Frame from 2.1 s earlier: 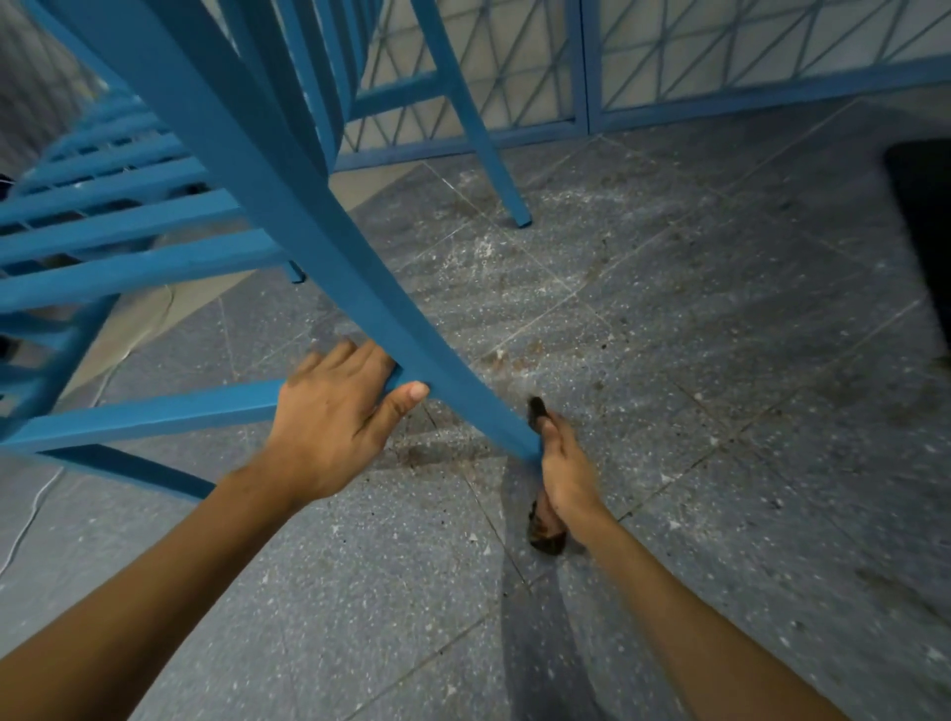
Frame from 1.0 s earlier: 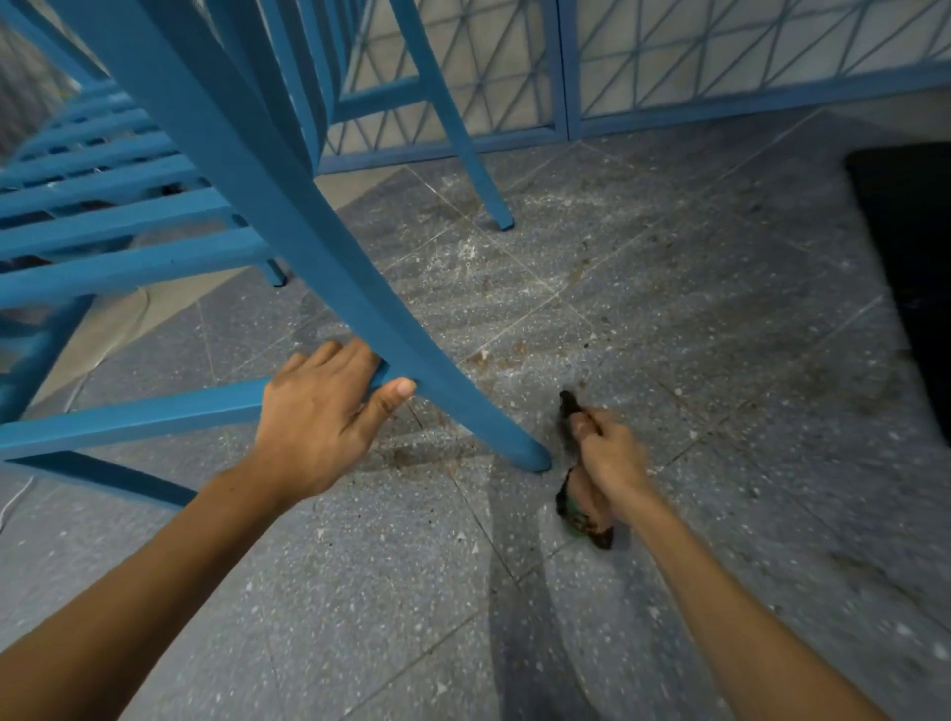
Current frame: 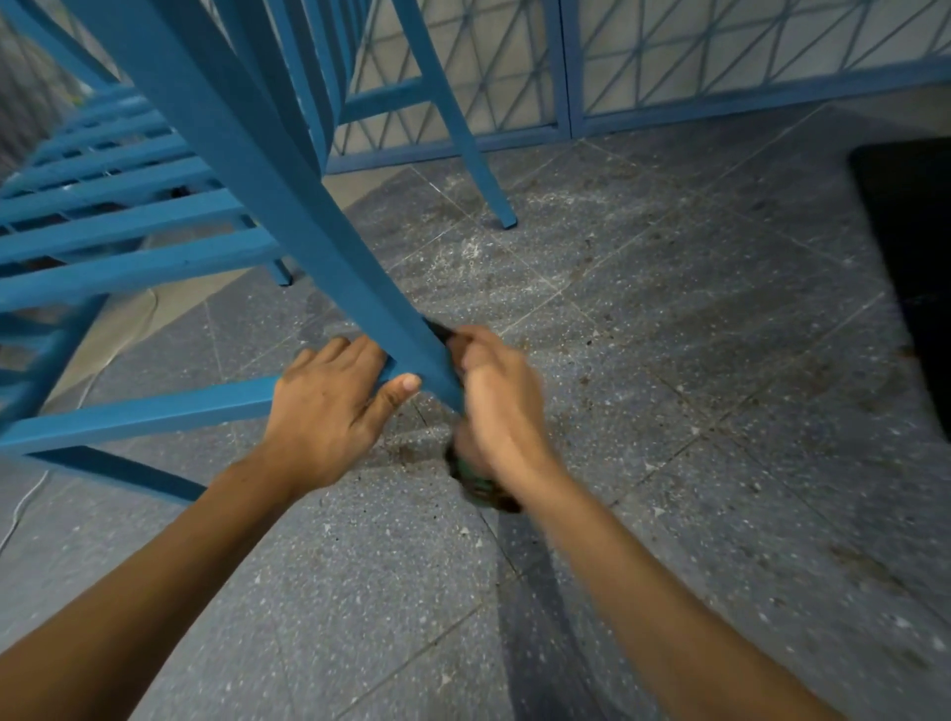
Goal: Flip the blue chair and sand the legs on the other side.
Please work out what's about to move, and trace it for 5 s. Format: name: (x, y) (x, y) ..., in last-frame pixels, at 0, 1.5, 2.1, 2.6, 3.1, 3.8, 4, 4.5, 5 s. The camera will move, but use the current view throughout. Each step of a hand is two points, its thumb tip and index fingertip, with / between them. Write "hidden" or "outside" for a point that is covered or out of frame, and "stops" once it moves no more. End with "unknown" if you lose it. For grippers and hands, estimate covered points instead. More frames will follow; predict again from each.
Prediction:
blue slatted metal chair: (223, 201) (223, 201) (223, 201) (223, 201) (196, 166) (228, 166) (256, 147) (329, 35) outside
worn brown sandpaper: (470, 439) (543, 490) (424, 477) (540, 414) (164, 489) (420, 392) (388, 432) (597, 526) (555, 551)
left hand: (417, 368)/(395, 358) (258, 410)/(253, 387) (337, 414)/(330, 394) (287, 447)/(281, 399) (31, 562)/(27, 533) (100, 534)/(123, 507) (172, 539)/(194, 512) (531, 462)/(481, 436) (187, 315)/(199, 320)
right hand: (464, 342)/(434, 339) (552, 454)/(544, 424) (430, 456)/(441, 418) (490, 359)/(474, 320) (245, 531)/(159, 445) (435, 407)/(395, 349) (433, 459)/(360, 389) (595, 493)/(542, 383) (482, 489)/(544, 383)

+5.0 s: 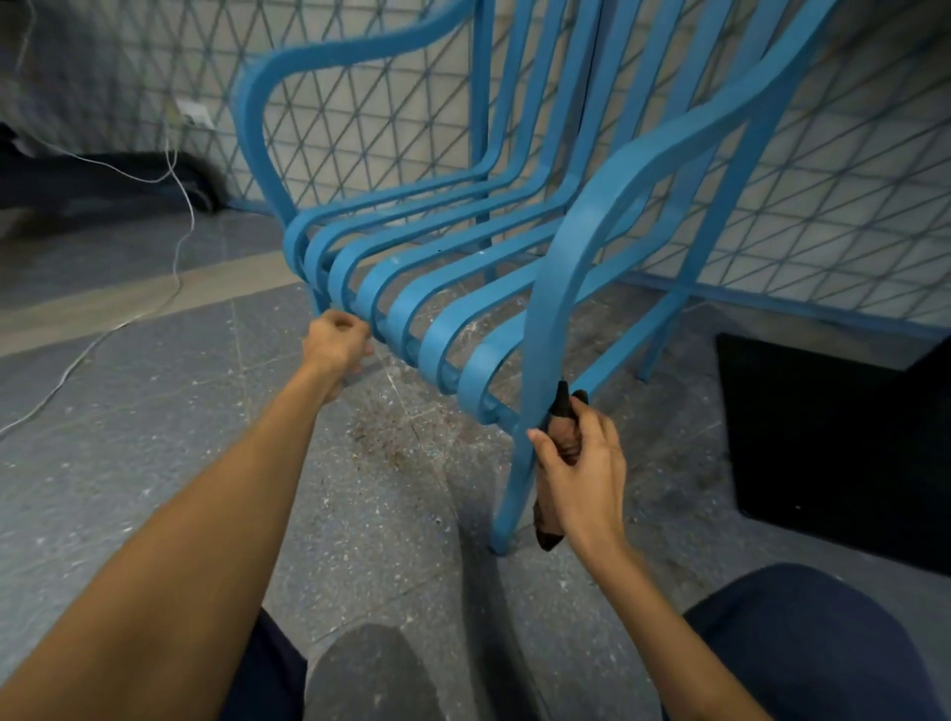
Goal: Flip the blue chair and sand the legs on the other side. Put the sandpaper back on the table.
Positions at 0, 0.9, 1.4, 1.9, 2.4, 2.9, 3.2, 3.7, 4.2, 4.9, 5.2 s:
blue slatted metal chair: (513, 223) (513, 259) (481, 226) (501, 231) (513, 229) (523, 249) (521, 240) (500, 238) (547, 224) (538, 228) (538, 228)
worn brown sandpaper: (557, 461) (656, 473) (717, 410) (598, 436) (552, 437) (504, 430) (544, 434) (721, 397) (799, 419) (690, 414) (646, 289)
left hand: (366, 321)/(366, 325) (423, 300)/(409, 342) (528, 345)/(524, 366) (496, 320)/(486, 320) (377, 233)/(371, 207) (260, 232)/(316, 277) (320, 259)/(367, 306) (727, 295)/(698, 307) (906, 238)/(872, 240) (713, 347)/(705, 393) (682, 229)/(659, 260)
right hand: (534, 429)/(564, 394) (640, 408)/(645, 397) (714, 348)/(723, 355) (588, 373)/(607, 333) (531, 390)/(565, 349) (496, 385)/(534, 341) (530, 388)/(559, 340) (703, 343)/(721, 302) (808, 361)/(819, 338) (716, 386)/(727, 343) (676, 263)/(703, 247)

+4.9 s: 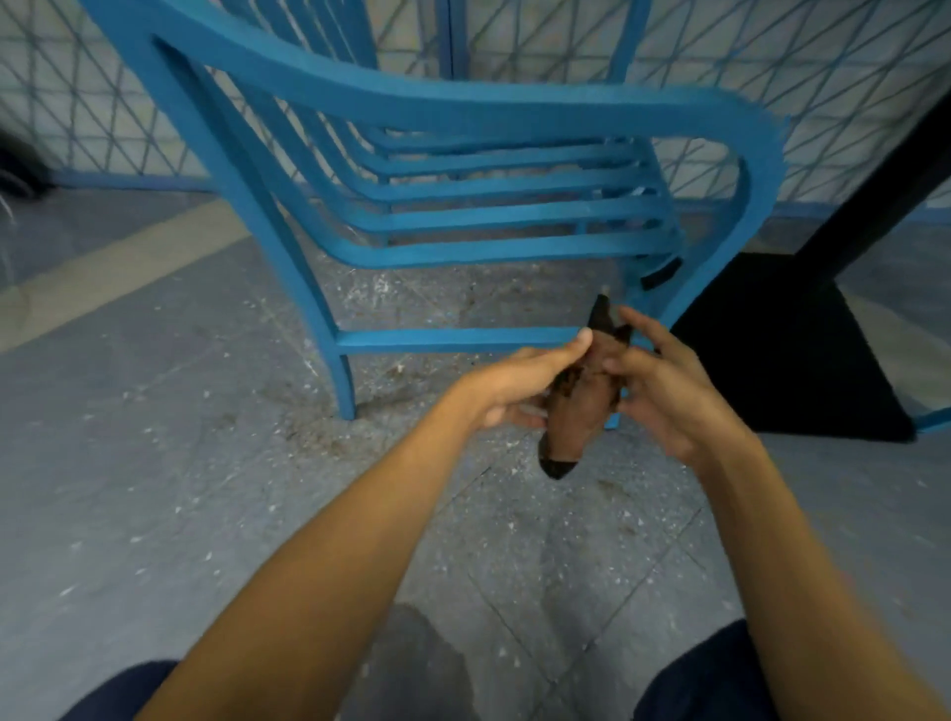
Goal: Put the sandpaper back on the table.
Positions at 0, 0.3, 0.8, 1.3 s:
worn brown sandpaper: (582, 392) (500, 324) hidden hidden
left hand: (594, 328)/(595, 366) (527, 250)/(512, 284) unknown
right hand: (601, 365)/(611, 311) (528, 287)/(553, 265) unknown

